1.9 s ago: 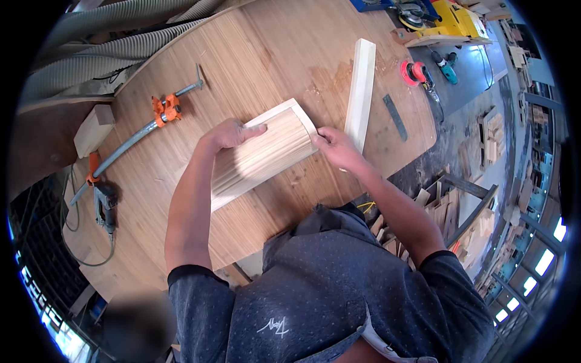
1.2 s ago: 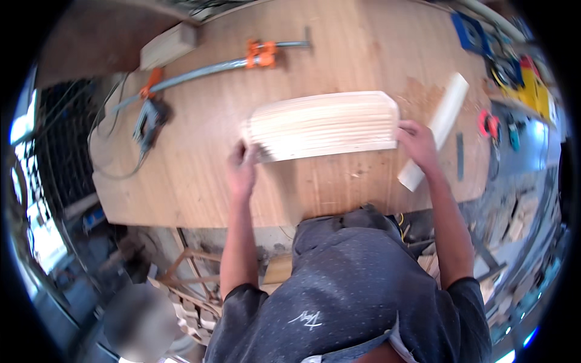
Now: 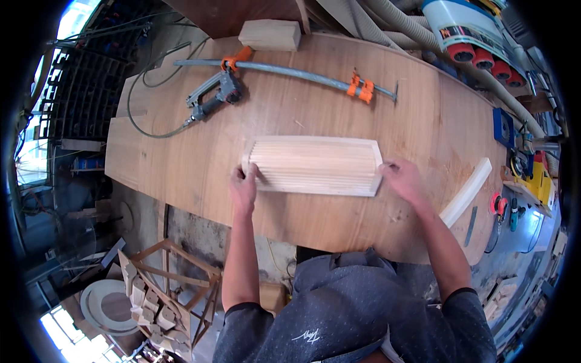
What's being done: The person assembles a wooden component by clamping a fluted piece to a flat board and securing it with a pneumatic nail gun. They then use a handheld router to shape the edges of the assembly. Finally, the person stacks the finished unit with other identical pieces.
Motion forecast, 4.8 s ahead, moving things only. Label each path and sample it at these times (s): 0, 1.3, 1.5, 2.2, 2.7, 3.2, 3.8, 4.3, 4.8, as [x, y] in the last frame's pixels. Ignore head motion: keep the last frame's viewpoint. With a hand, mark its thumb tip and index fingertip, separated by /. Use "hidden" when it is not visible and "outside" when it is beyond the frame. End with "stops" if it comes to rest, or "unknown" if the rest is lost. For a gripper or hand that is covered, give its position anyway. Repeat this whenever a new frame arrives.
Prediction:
pipe clamp with orange jaws: [292, 74] [278, 183] [286, 202] [304, 203] [306, 204] [301, 203] [296, 196] [304, 197] [302, 197]
left hand: [254, 163]/[252, 168] [221, 203]/[214, 156] [228, 218]/[225, 175] [227, 205]/[231, 171] [227, 210]/[228, 175] [228, 211]/[231, 177] [225, 207]/[228, 172] [221, 204]/[224, 168] [222, 203]/[223, 169]
right hand: [381, 167]/[385, 161] [346, 183]/[347, 176] [340, 205]/[340, 197] [334, 212]/[335, 204] [339, 212]/[341, 202] [334, 213]/[337, 203] [339, 205]/[341, 190] [426, 155]/[420, 161] [421, 193]/[418, 185]

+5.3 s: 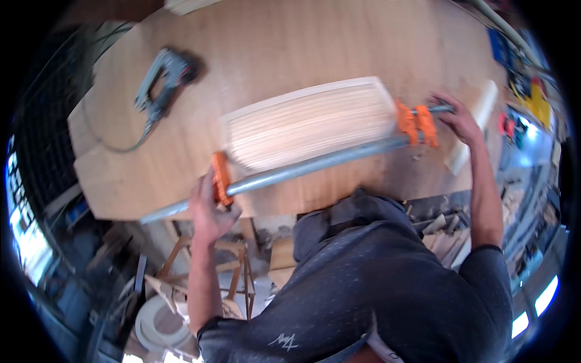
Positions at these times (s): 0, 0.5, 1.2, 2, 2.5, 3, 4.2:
pipe clamp with orange jaws: [307, 167] [309, 166] [320, 162] [321, 163] [321, 164] [323, 172] [324, 172]
left hand: [231, 202]/[216, 166] [230, 200]/[221, 169] [224, 199]/[215, 168] [227, 198]/[214, 169] [228, 197]/[213, 169] [223, 205]/[213, 173] [220, 205]/[217, 172]
right hand: [442, 117]/[432, 94] [443, 120]/[435, 106] [442, 120]/[433, 108] [440, 119]/[433, 112] [441, 116]/[437, 114] [450, 119]/[446, 121] [456, 131]/[452, 107]

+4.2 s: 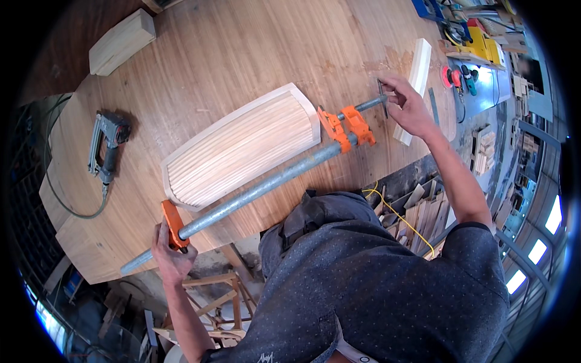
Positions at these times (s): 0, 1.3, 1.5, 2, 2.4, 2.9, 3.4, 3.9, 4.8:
left hand: [183, 245]/[171, 215] [186, 244]/[172, 213] [184, 244]/[172, 215] [185, 243]/[170, 213] [183, 242]/[172, 217] [185, 241]/[175, 226] stops
right hand: [391, 103]/[380, 80] [388, 104]/[375, 87] [382, 96]/[376, 90] [374, 85]/[368, 83] [380, 96]/[368, 86] [378, 95]/[370, 90] [373, 88]/[369, 90] [380, 102]/[368, 90] [381, 106]/[369, 90]

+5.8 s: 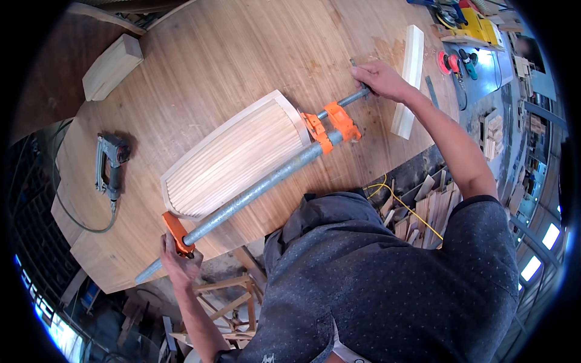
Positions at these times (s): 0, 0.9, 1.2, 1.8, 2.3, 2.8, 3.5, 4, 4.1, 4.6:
pipe clamp with orange jaws: [254, 191] [256, 193] [254, 195] [261, 191] [265, 201] [257, 199] [255, 197] [253, 194] [255, 194] [256, 185]
left hand: [190, 250]/[180, 237] [191, 251]/[180, 235] [201, 250]/[170, 217] [293, 132]/[271, 98] [178, 180]/[154, 173] [180, 217]/[181, 223] [179, 219]/[182, 222] [181, 217]/[186, 219] [179, 218]/[183, 218] [178, 217]/[179, 221]
right hand: [351, 72]/[362, 88] [363, 101]/[353, 79] [358, 105]/[351, 84] [356, 107]/[352, 86] [363, 111]/[353, 87] [369, 105]/[358, 84] [366, 94]/[372, 96] [368, 85]/[369, 90] [364, 85]/[368, 93] [352, 87]/[371, 109]

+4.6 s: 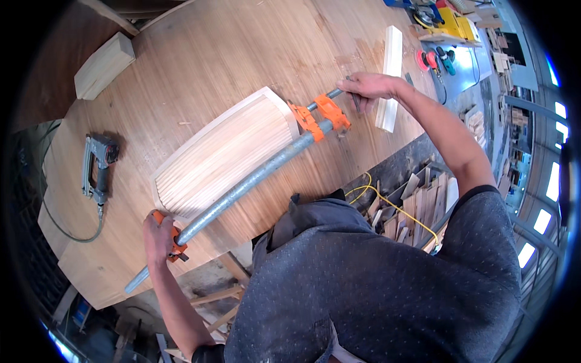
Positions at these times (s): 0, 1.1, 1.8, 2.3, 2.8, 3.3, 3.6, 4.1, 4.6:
framed fluted wooden panel: [227, 152] [217, 148] [228, 165] [228, 165] [228, 165] [228, 165] [228, 167] [227, 172] [229, 174]
pipe clamp with orange jaws: [245, 185] [238, 192] [251, 200] [255, 200] [274, 192] stops
gray pneumatic nail gun: [100, 166] [100, 166] [100, 166] [99, 154] [366, 52] [425, 117] [393, 149] [371, 143] [368, 142]
left hand: [167, 219]/[168, 224] [168, 214]/[166, 211] [123, 188]/[102, 181] [103, 176]/[98, 170] [311, 119]/[324, 79] [318, 174]/[293, 133] [270, 163]/[246, 124] [265, 169]/[242, 129] [266, 170]/[243, 130]
right hand: [336, 82]/[354, 102] [341, 100]/[348, 110] [357, 108]/[362, 121] [351, 127]/[358, 126] [395, 100]/[361, 64] [450, 107]/[431, 107] [406, 121]/[388, 138] [357, 125]/[357, 139] [361, 134]/[357, 142]

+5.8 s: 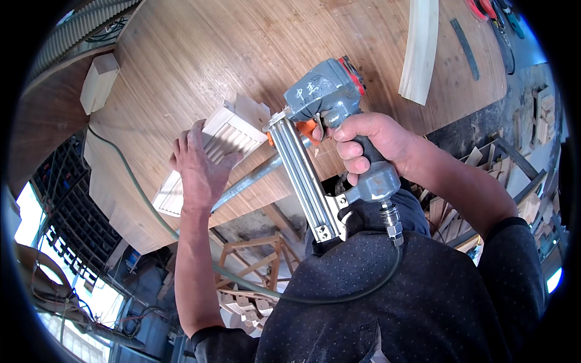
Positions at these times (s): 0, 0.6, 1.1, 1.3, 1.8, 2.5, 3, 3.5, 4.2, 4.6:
framed fluted wooden panel: [213, 154] [211, 155] [206, 155] [193, 134] [191, 131] [191, 131] [192, 132] [192, 131] [195, 122] [203, 101]
pipe clamp with orange jaws: [246, 181] [246, 181] [249, 176] [229, 164] [167, 107] [168, 106] [169, 106] [169, 105] [170, 101] [177, 64]
gray pneumatic nail gun: [331, 141] [336, 134] [377, 93] [405, 86] [367, 100] [280, 88] [279, 87] [278, 88] [320, 95] [342, 103]
left hand: [236, 158]/[204, 122] [247, 166]/[205, 128] [250, 163]/[228, 140] [226, 166]/[219, 123] [164, 121]/[177, 98] [165, 119]/[174, 105] [165, 119]/[174, 102] [164, 119]/[177, 90] [170, 110]/[180, 85] [183, 77]/[178, 68]
right hand: [339, 135]/[331, 138] [349, 125]/[336, 127] [404, 92]/[372, 81] [435, 83]/[400, 66] [385, 88]/[364, 90] [289, 78]/[273, 86] [291, 89]/[271, 87] [291, 93]/[271, 90] [335, 93]/[316, 89] [369, 100]/[340, 86]

